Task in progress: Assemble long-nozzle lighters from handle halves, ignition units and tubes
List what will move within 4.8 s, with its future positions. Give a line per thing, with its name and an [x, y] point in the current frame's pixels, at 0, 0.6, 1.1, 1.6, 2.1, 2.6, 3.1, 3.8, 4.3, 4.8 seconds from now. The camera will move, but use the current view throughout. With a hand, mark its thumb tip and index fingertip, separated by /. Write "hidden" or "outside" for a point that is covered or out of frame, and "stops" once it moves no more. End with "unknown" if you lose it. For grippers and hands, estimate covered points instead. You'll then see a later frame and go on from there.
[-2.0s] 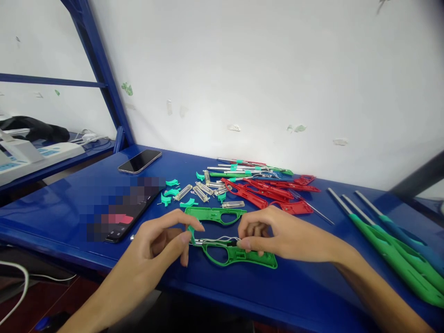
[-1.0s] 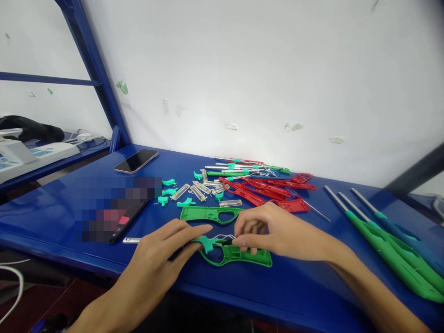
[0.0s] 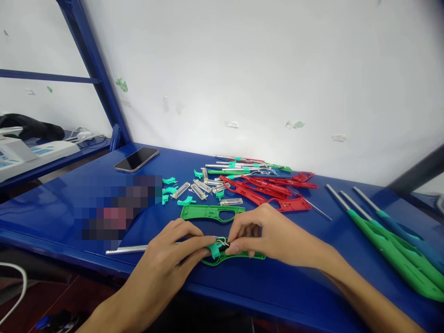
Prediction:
left hand: [206, 244]/[219, 241] [203, 244]/[220, 247] [199, 243]/[217, 244] [196, 247]/[218, 250] [206, 245]/[217, 236] [207, 241]/[214, 240] [205, 243]/[218, 243] [199, 238]/[214, 242] stops
right hand: [223, 255]/[230, 251] [222, 261]/[232, 257] [222, 257]/[231, 255] [221, 258]/[230, 256] [222, 267]/[230, 253] [228, 232]/[231, 239] [225, 257]/[232, 248] [222, 261]/[232, 250] [221, 254]/[231, 248] [218, 259]/[229, 247]

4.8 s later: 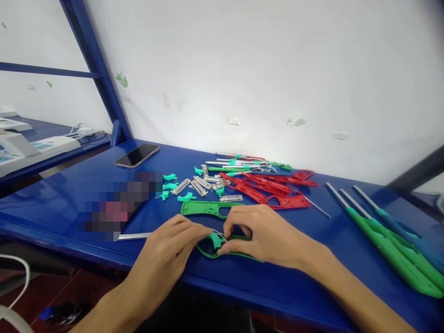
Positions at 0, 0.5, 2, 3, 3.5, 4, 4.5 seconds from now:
green lighter handle half: [227, 250] [228, 249] [225, 240] stops
left hand: [201, 232]/[215, 235] [203, 232]/[215, 235] [201, 227]/[204, 227] [202, 226]/[204, 227] [201, 228]/[205, 228] stops
right hand: [217, 253]/[228, 242] [227, 237]/[228, 242] [231, 228]/[226, 231] [232, 229]/[225, 231] [232, 227]/[221, 230] [230, 236]/[231, 236] [228, 244]/[231, 238]

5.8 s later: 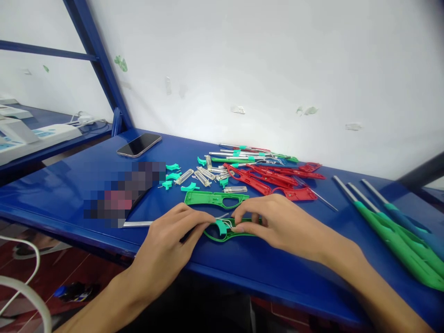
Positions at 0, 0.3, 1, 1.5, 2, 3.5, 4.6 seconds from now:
metal nozzle tube with wired igniter: [145, 224] [145, 225] [148, 224] [150, 224] [151, 224] [191, 221] [196, 222]
left hand: [208, 222]/[217, 222] [208, 223]/[218, 222] [209, 230]/[227, 226] [217, 239]/[228, 231] [217, 239]/[227, 231] [191, 221]/[199, 221] [180, 225]/[199, 232]
right hand: [234, 229]/[237, 230] [234, 228]/[238, 229] [234, 231]/[238, 232] [236, 230]/[241, 233] [238, 229]/[242, 232] [233, 241]/[235, 223] [233, 243]/[224, 210]

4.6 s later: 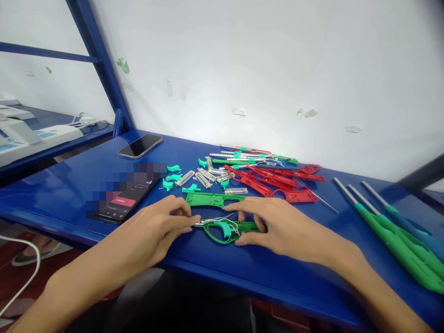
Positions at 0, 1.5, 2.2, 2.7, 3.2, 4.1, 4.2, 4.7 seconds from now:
green lighter handle half: [237, 230] [238, 238] stops
metal nozzle tube with wired igniter: [197, 223] [145, 228] stops
teal plastic trigger: [225, 228] [227, 234] stops
left hand: [181, 226]/[200, 232] [203, 222]/[219, 227] [205, 224]/[221, 226] [204, 224]/[220, 227] [204, 223]/[219, 229] [202, 227]/[221, 233] [201, 227]/[224, 232] [200, 228]/[225, 231]
right hand: [234, 244]/[224, 211] [232, 221]/[235, 227] [228, 225]/[230, 222] [222, 226]/[222, 215] [222, 225]/[231, 227] [230, 227]/[231, 229] [231, 228]/[232, 230] [240, 229]/[233, 233]

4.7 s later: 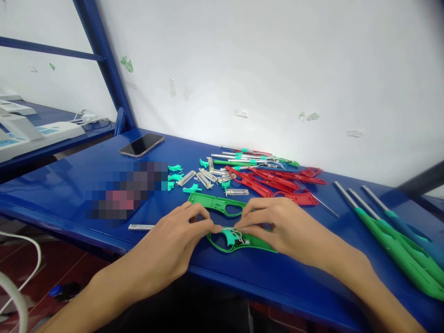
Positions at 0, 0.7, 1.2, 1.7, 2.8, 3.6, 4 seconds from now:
left hand: [200, 230]/[226, 233] [206, 229]/[224, 235] [206, 230]/[225, 234] [206, 231]/[225, 236] [208, 228]/[218, 238] stops
right hand: [241, 231]/[234, 235] [236, 233]/[226, 228] [236, 235]/[230, 235] [238, 237]/[231, 238] [241, 234]/[235, 240] stops

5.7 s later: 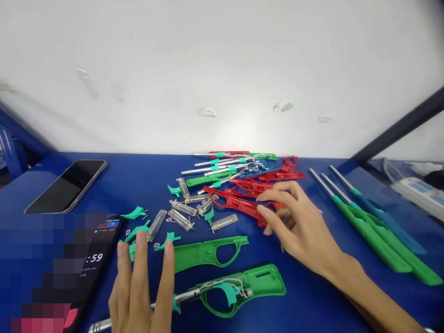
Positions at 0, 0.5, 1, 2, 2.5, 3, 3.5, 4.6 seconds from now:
clear plastic fuel tank: [225, 222] [225, 222] [225, 222] [229, 225] [227, 230] [225, 236] [218, 255] [208, 280]
right hand: [267, 212]/[261, 205] [244, 253]/[240, 237] [249, 228]/[240, 226] [233, 225]/[232, 223] [237, 224]/[230, 226] [233, 230]/[228, 230] [220, 264]/[219, 244] [215, 288]/[207, 279]

